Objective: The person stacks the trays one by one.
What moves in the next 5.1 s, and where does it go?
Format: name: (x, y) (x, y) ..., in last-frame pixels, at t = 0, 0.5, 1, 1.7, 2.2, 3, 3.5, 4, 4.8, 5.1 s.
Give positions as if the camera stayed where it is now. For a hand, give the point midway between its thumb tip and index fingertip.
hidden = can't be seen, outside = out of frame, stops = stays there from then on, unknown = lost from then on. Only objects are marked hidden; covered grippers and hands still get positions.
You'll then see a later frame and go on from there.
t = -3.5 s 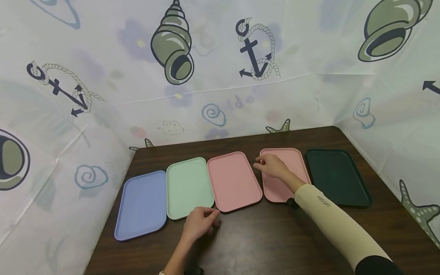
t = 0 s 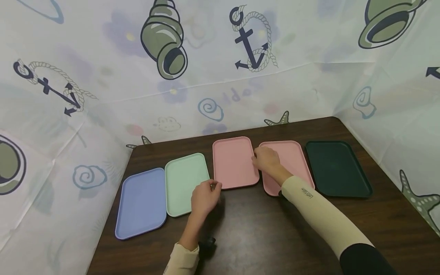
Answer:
pink tray: (287, 167) (287, 167) (286, 167) (286, 169) (286, 172) (237, 188) (238, 181) (238, 176) (236, 167) (236, 164)
left hand: (216, 184) (251, 193) (262, 188) (260, 188) (255, 194) (211, 215) (209, 206) (211, 197) (209, 187) (209, 185)
right hand: (249, 157) (291, 153) (297, 158) (300, 163) (299, 163) (250, 172) (251, 166) (250, 161) (247, 157) (247, 156)

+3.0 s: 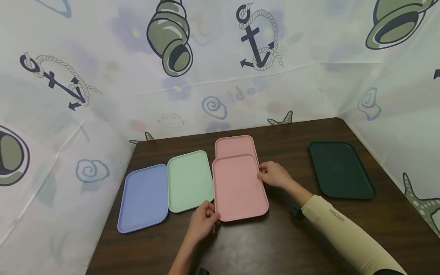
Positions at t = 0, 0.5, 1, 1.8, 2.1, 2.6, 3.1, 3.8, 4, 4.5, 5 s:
pink tray: (239, 187) (241, 179) (241, 174) (240, 166) (240, 163) (240, 161) (240, 160) (241, 158) (239, 153) stops
left hand: (212, 213) (211, 203) (213, 195) (211, 185) (212, 183) (211, 180) (212, 178) (212, 180) (206, 184) (169, 207) (164, 208)
right hand: (252, 171) (253, 166) (252, 160) (250, 156) (250, 156) (250, 155) (249, 154) (250, 155) (251, 154) (226, 171) (210, 193)

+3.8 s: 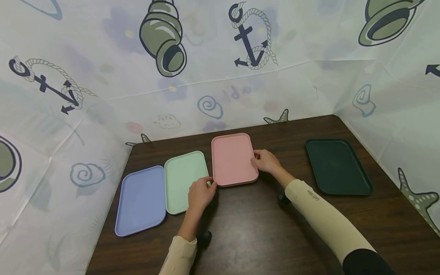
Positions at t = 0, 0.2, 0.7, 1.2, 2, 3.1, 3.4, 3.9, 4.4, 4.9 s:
light green tray: (186, 182) (186, 182) (186, 182) (188, 182) (188, 186) (225, 194) (234, 193) (237, 186) (236, 177) (236, 169)
left hand: (209, 180) (203, 184) (166, 209) (161, 209) (163, 210) (197, 217) (206, 216) (208, 205) (209, 195) (209, 186)
right hand: (247, 155) (248, 153) (222, 171) (207, 194) (207, 190) (247, 212) (256, 212) (256, 203) (256, 193) (255, 183)

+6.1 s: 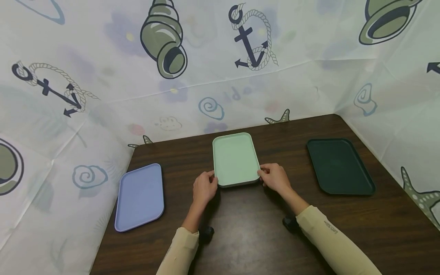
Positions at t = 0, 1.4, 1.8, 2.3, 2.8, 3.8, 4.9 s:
light green tray: (236, 160) (233, 162) (232, 161) (225, 161) stops
dark green tray: (340, 167) (340, 167) (340, 167) (340, 167) (340, 167) (340, 168) (335, 174)
left hand: (210, 174) (211, 177) (211, 182) (216, 194) (251, 199) (316, 187) (303, 188)
right hand: (253, 169) (252, 171) (253, 175) (268, 183) (333, 181) unknown

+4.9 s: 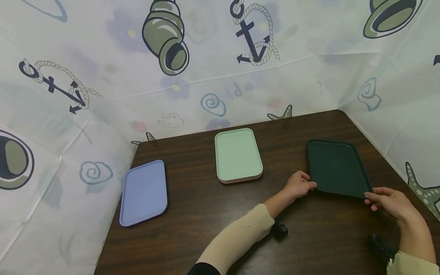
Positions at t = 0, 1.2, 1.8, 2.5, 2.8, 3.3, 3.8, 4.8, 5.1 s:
dark green tray: (338, 168) (268, 175) (239, 192) (240, 184) (238, 178) (237, 172) (237, 165) (236, 156) (236, 154)
left hand: (306, 182) (239, 200) (211, 219) (213, 208) (212, 203) (210, 191) (211, 183) (212, 172) (212, 170)
right hand: (361, 192) (295, 201) (265, 215) (264, 205) (261, 200) (258, 192) (256, 183) (255, 170) (255, 168)

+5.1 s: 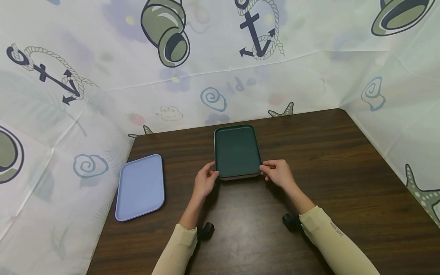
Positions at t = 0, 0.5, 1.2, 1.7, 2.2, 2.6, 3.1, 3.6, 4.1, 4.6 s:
blue tray: (141, 187) (141, 187) (141, 187) (141, 187) (141, 187) (141, 187) (140, 187) (149, 186) (167, 189) (177, 189)
left hand: (212, 167) (211, 165) (211, 165) (211, 168) (199, 178) (137, 189) (113, 214) (127, 214) (151, 218) (163, 221)
right hand: (255, 166) (254, 164) (254, 163) (255, 163) (249, 163) (219, 184) (202, 199) (194, 199) (189, 192) (201, 191)

